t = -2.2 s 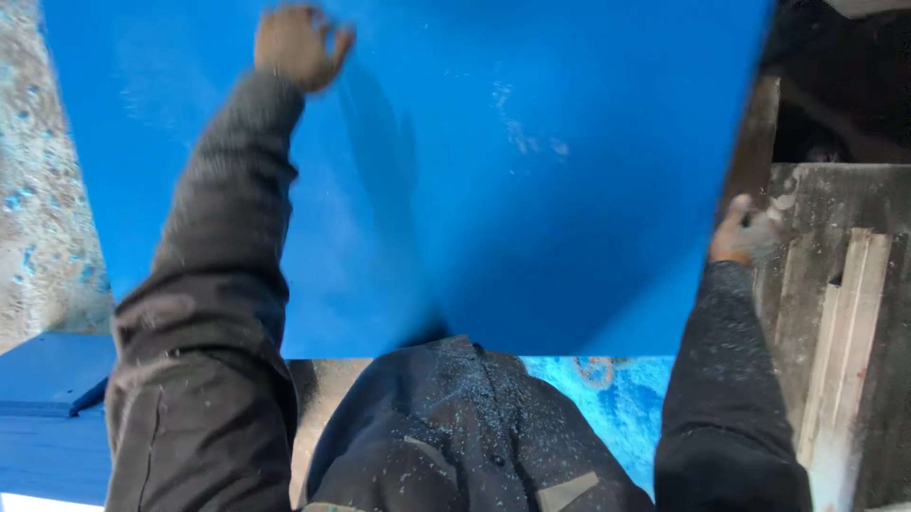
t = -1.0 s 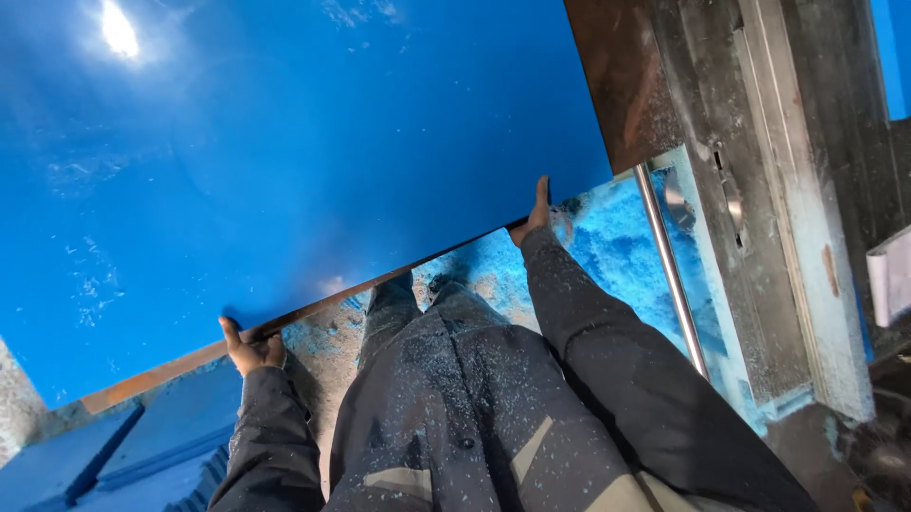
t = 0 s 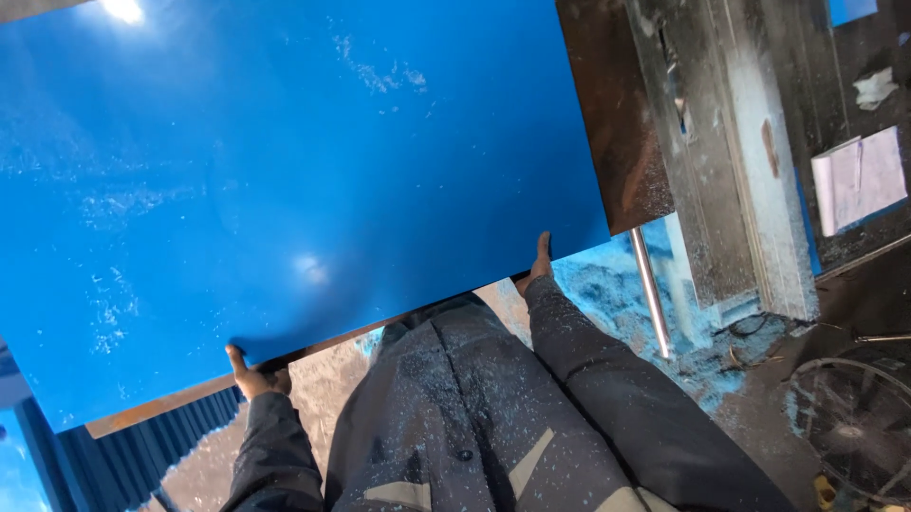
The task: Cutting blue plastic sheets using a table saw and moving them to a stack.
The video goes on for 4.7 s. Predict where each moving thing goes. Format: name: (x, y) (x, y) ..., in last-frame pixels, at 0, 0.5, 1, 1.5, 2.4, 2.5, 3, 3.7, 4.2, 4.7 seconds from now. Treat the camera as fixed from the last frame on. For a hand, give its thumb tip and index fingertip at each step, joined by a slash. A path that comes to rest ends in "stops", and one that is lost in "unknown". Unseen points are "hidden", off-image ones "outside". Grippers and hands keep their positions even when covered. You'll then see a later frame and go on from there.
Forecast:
large blue plastic sheet: (285, 164) (313, 166) (323, 201) (355, 220) (392, 219) (404, 213) (473, 183) (501, 142) (465, 150) (550, 147)
brown sliding saw table: (615, 121) (594, 129) (537, 172) (624, 154) (375, 119) stops
left hand: (225, 353)/(254, 341) (243, 328)/(267, 320) (255, 341)/(248, 355) (208, 375)/(158, 402) unknown
right hand: (548, 231)/(528, 237) (543, 232)/(516, 240) (534, 265)/(514, 265) (588, 287)/(606, 301) (643, 298)/(672, 316) (645, 308)/(674, 330) (668, 298)/(700, 312) (695, 271)/(706, 294) (699, 259)/(695, 270) (714, 261)/(696, 273)

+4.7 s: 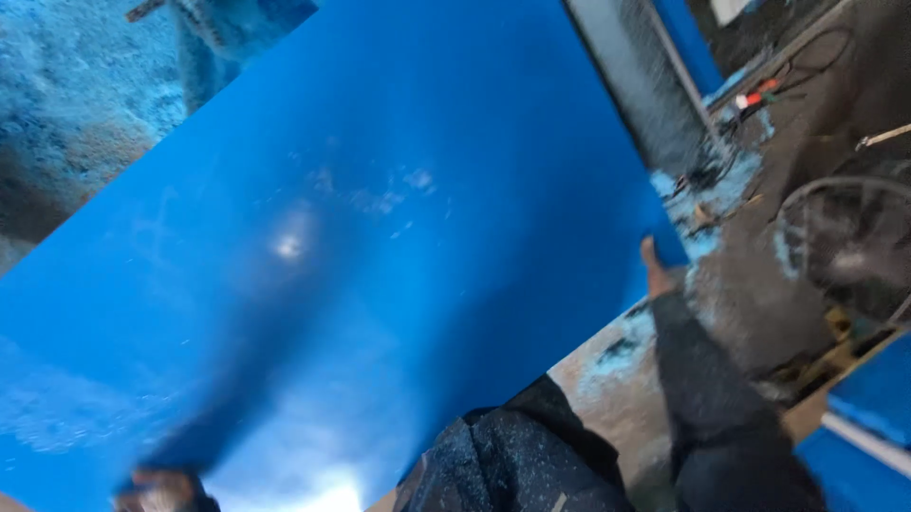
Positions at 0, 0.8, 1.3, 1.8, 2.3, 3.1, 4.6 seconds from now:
large blue plastic sheet: (349, 256) (389, 200) (380, 190) (368, 215) (378, 211) (379, 184) (360, 202)
left hand: (129, 447)/(94, 463) (286, 50)/(246, 41) (279, 69)/(239, 42) (277, 87)/(243, 68) (270, 68)/(226, 35) (185, 386)/(158, 403) (124, 385)/(114, 414)
right hand: (662, 238)/(658, 241) (687, 257)/(652, 251) (634, 222)/(673, 216) outside (696, 274)/(699, 286) (700, 241)/(702, 200) (672, 274)/(673, 241)

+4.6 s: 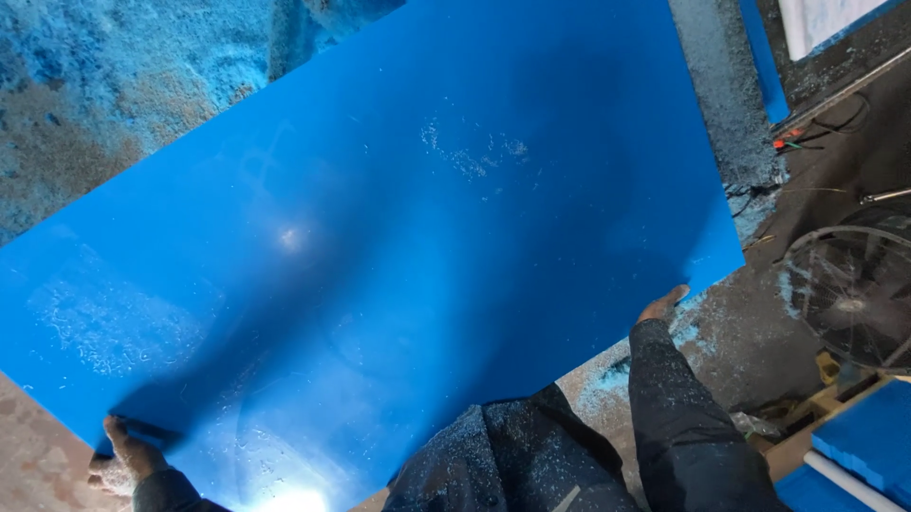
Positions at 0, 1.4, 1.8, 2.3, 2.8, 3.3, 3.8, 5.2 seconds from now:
large blue plastic sheet: (377, 235) (381, 204) (393, 180) (439, 104) (626, 75) (666, 33) (686, 59) outside
left hand: (112, 420)/(98, 448) (78, 399)/(87, 411) (123, 375)/(98, 424) (301, 231)/(244, 230) (595, 127)/(575, 83) (721, 73)/(702, 29) (716, 55)/(686, 17) (835, 31)/outside
right hand: (664, 329)/(669, 297) (683, 330)/(671, 288) (701, 268)/(674, 261) (597, 223)/(562, 242) (707, 154)/(696, 160) (723, 64)/(725, 53) (732, 49)/(719, 58) outside

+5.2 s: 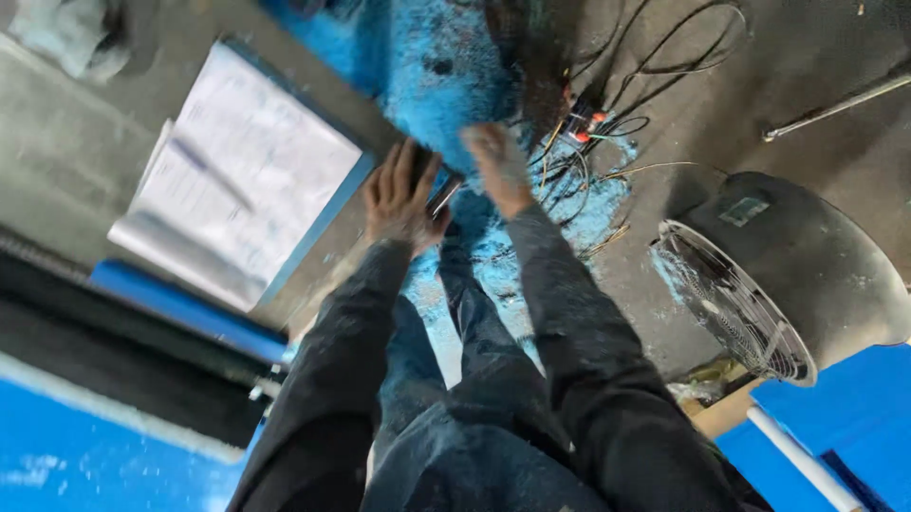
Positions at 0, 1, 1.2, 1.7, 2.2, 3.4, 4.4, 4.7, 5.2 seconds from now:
large blue plastic sheet: (93, 462) (93, 462) (93, 462) (93, 462) (93, 462) (93, 462) (54, 453) (67, 458) (76, 466)
narrow blue plastic strip: (189, 309) (189, 309) (189, 309) (189, 309) (189, 309) outside (124, 428) (156, 473) outside
left hand: (441, 205)/(435, 151) (485, 196)/(475, 139) (480, 163)/(466, 102) (426, 276)/(405, 258) (365, 419)/(364, 409) (186, 447)/(202, 434) (168, 464)/(137, 454) (188, 462)/(139, 448) (205, 480)/(140, 453)
right hand: (469, 131)/(465, 121) (422, 50)/(412, 58) (443, 15)/(436, 23) (501, 113)/(510, 130) (360, 251)/(380, 246) (107, 117)/(97, 69) (254, 380)/(267, 346) (288, 419)/(311, 405) (320, 476)/(356, 456)

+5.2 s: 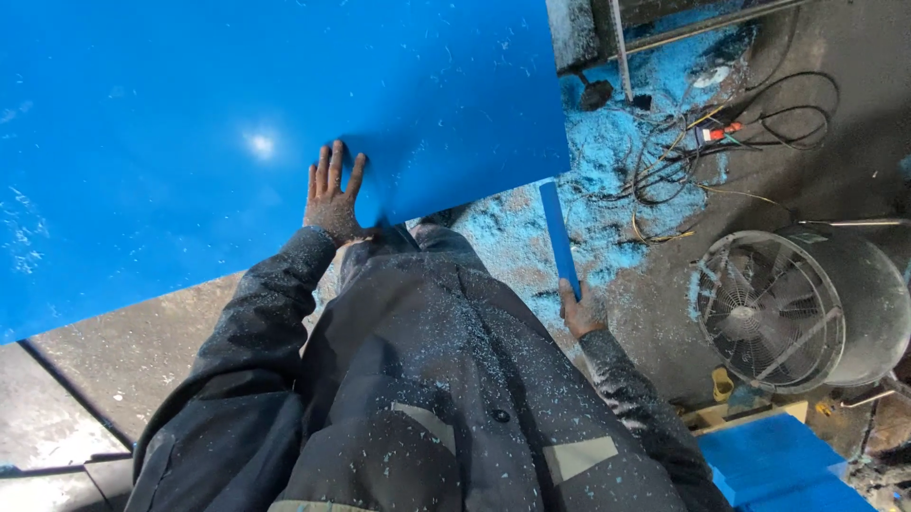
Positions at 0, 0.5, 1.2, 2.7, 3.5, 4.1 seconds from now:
large blue plastic sheet: (256, 114) (288, 106) (275, 96) (228, 56) (243, 49) (244, 54)
narrow blue plastic strip: (561, 242) (571, 238) (570, 239) (406, 26) stops
left hand: (379, 235)/(364, 156) (327, 250)/(296, 167) (321, 248)/(297, 163) (287, 213)/(233, 201) (218, 219)/(242, 222) (216, 221)/(244, 225)
right hand: (560, 283)/(565, 291) (565, 284)/(573, 296) (561, 281)/(572, 291) (510, 145)/(538, 147) (551, 141)/(539, 150) (554, 146)/(541, 158)

